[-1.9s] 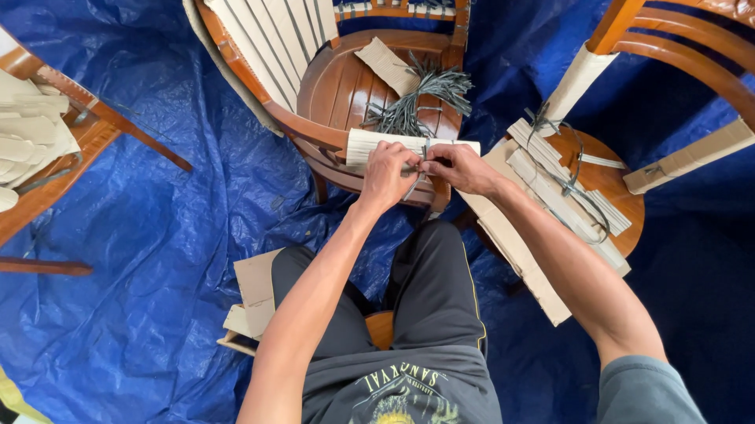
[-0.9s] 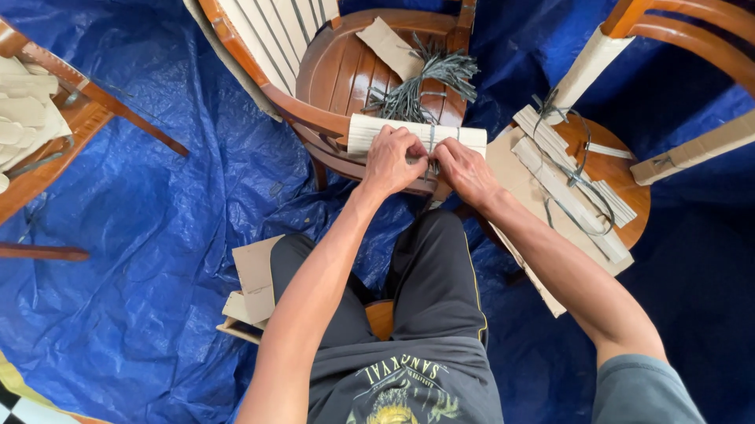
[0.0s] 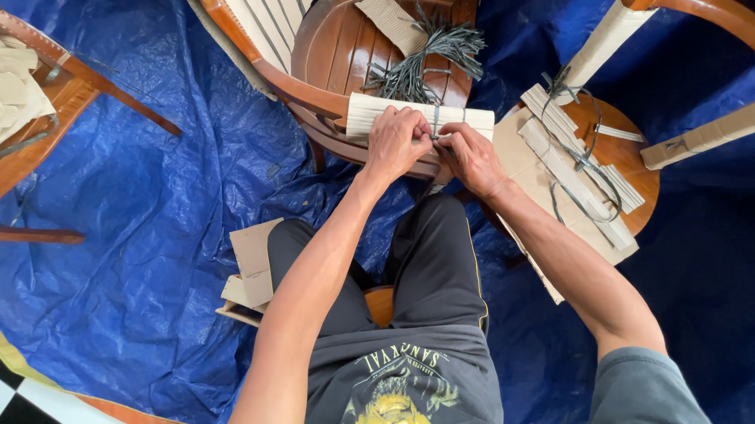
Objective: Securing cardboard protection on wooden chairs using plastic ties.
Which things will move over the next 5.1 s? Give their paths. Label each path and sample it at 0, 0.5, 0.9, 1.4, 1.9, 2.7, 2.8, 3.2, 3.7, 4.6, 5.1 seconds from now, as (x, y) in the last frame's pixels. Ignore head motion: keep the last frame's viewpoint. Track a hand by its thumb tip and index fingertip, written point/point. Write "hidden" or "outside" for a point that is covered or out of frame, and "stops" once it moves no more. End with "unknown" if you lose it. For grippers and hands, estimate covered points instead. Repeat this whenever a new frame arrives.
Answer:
bundle of grey plastic ties: (425, 58) (425, 58) (425, 58) (420, 49) (415, 60) (420, 17) (414, 17) (414, 54) (406, 70) stops
grey plastic tie: hidden hidden hidden hidden hidden hidden hidden (330, 21) (301, 40) (412, 90) (416, 92)
left hand: (426, 139)/(424, 133) (416, 122)/(413, 120) (386, 74)/(374, 82) (378, 71)/(369, 82) (377, 75)/(370, 85) (374, 15)/outside (373, 16)/outside (280, 15)/(283, 13) (278, 29)/(287, 30) (406, 144)/(403, 132) (405, 145)/(407, 150)
right hand: (437, 149)/(442, 140) (441, 156)/(449, 148) (489, 57)/(490, 60) (436, 68)/(426, 54) (426, 55)/(424, 49) (436, 27)/(432, 8) (431, 33)/(427, 14) (426, 52)/(420, 46) (358, 38)/(349, 33) (415, 93)/(420, 90) (414, 90)/(423, 89)

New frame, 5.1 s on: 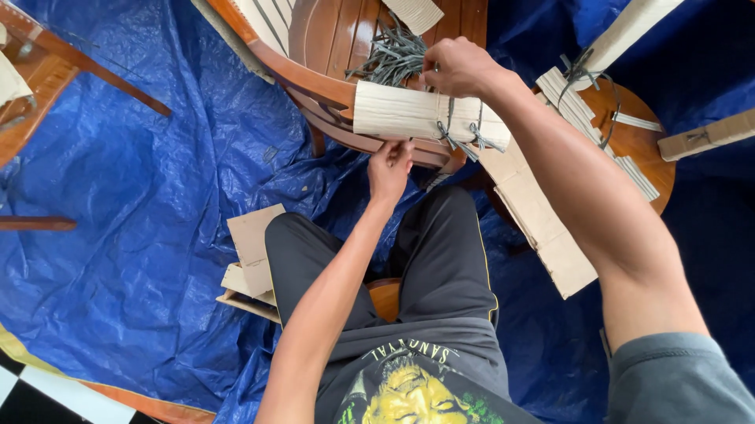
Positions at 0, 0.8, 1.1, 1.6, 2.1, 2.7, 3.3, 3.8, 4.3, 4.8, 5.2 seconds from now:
grey plastic tie: (425, 85) (419, 131) (418, 113) (425, 112) (428, 100) (424, 111) (429, 112) (428, 109) stops
left hand: (411, 142)/(412, 147) (415, 151)/(412, 159) (426, 137)/(415, 147) (416, 99)/(417, 104) (416, 120)/(412, 127) (405, 123)/(407, 131) (414, 135)/(412, 138) (413, 134)/(408, 143) (409, 132)/(404, 138) (422, 104)/(417, 101) (419, 134)/(413, 132)
right hand: (422, 83)/(432, 81) (432, 104)/(424, 96) (429, 117)/(425, 106) (425, 127)/(423, 121) (435, 135)/(429, 124) (441, 115)/(443, 108) (439, 93)/(445, 93) (431, 124)/(434, 114) (429, 110)/(431, 111) (427, 124)/(425, 117) (424, 118)/(426, 119)

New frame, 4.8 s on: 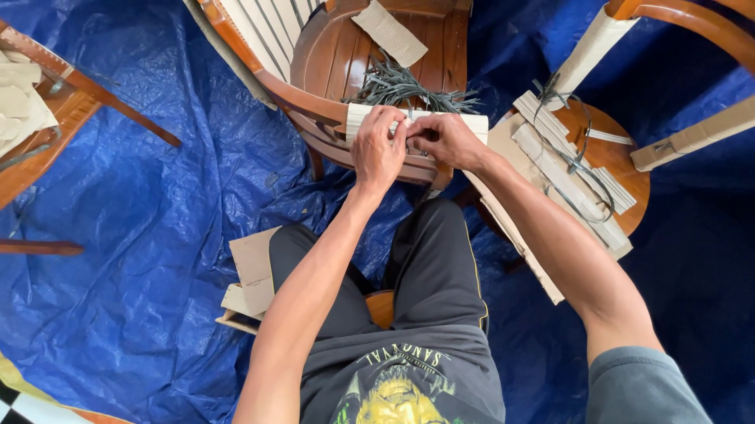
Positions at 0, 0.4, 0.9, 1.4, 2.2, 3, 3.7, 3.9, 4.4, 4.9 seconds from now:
grey plastic tie: (409, 122) (409, 124) (409, 135) (411, 142) (408, 133) (408, 136) (407, 134) stops
left hand: (405, 123)/(400, 121) (404, 150)/(399, 148) (404, 150)/(403, 141) (408, 150)/(403, 145) (400, 143)/(403, 131) (401, 153)/(394, 151) (404, 152)/(399, 140) (409, 144)/(404, 139) (391, 92)/(385, 95) (380, 97)/(376, 103)
right hand: (412, 141)/(410, 136) (409, 136)/(411, 137) (409, 141)/(414, 145) (413, 149)/(416, 144) (413, 146)/(416, 140) (415, 128)/(423, 124) (415, 114)/(426, 116) (418, 113)/(428, 116) (455, 58)/(455, 66) (419, 102)/(427, 98)

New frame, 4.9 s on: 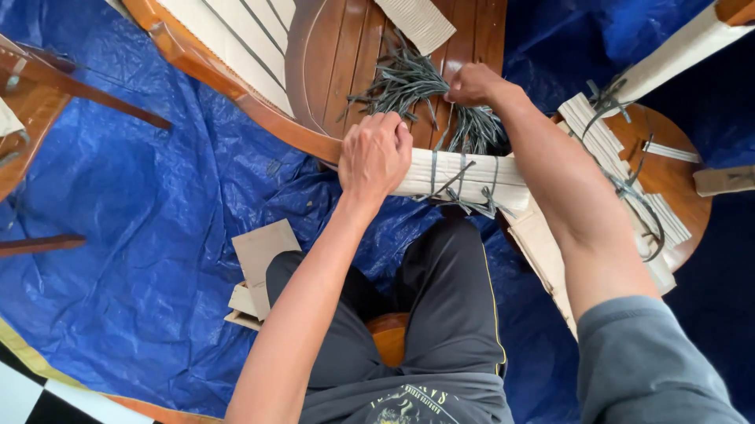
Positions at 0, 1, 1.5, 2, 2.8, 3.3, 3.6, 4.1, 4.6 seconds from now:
bundle of grey plastic ties: (446, 94) (432, 56) (421, 80) (417, 82) (449, 74) (438, 89) (430, 104) stops
grey plastic tie: hidden hidden hidden hidden (355, 96) (340, 101) (346, 99) (348, 98) (354, 98)
left hand: (403, 126)/(397, 131) (411, 112)/(397, 103) (411, 102)/(395, 113) (393, 94)/(385, 109) (316, 95)/(327, 103) (315, 95)/(323, 104) (323, 89)/(327, 99) (329, 87)/(333, 98) (334, 87)/(337, 98)
right hand: (446, 95)/(456, 88) (436, 69)/(447, 59) (429, 89)/(434, 65) (424, 88)/(426, 67) (471, 77)/(481, 73) (464, 54)/(483, 45) (458, 59)/(465, 58) (452, 62)/(455, 66) (449, 60)/(449, 68)

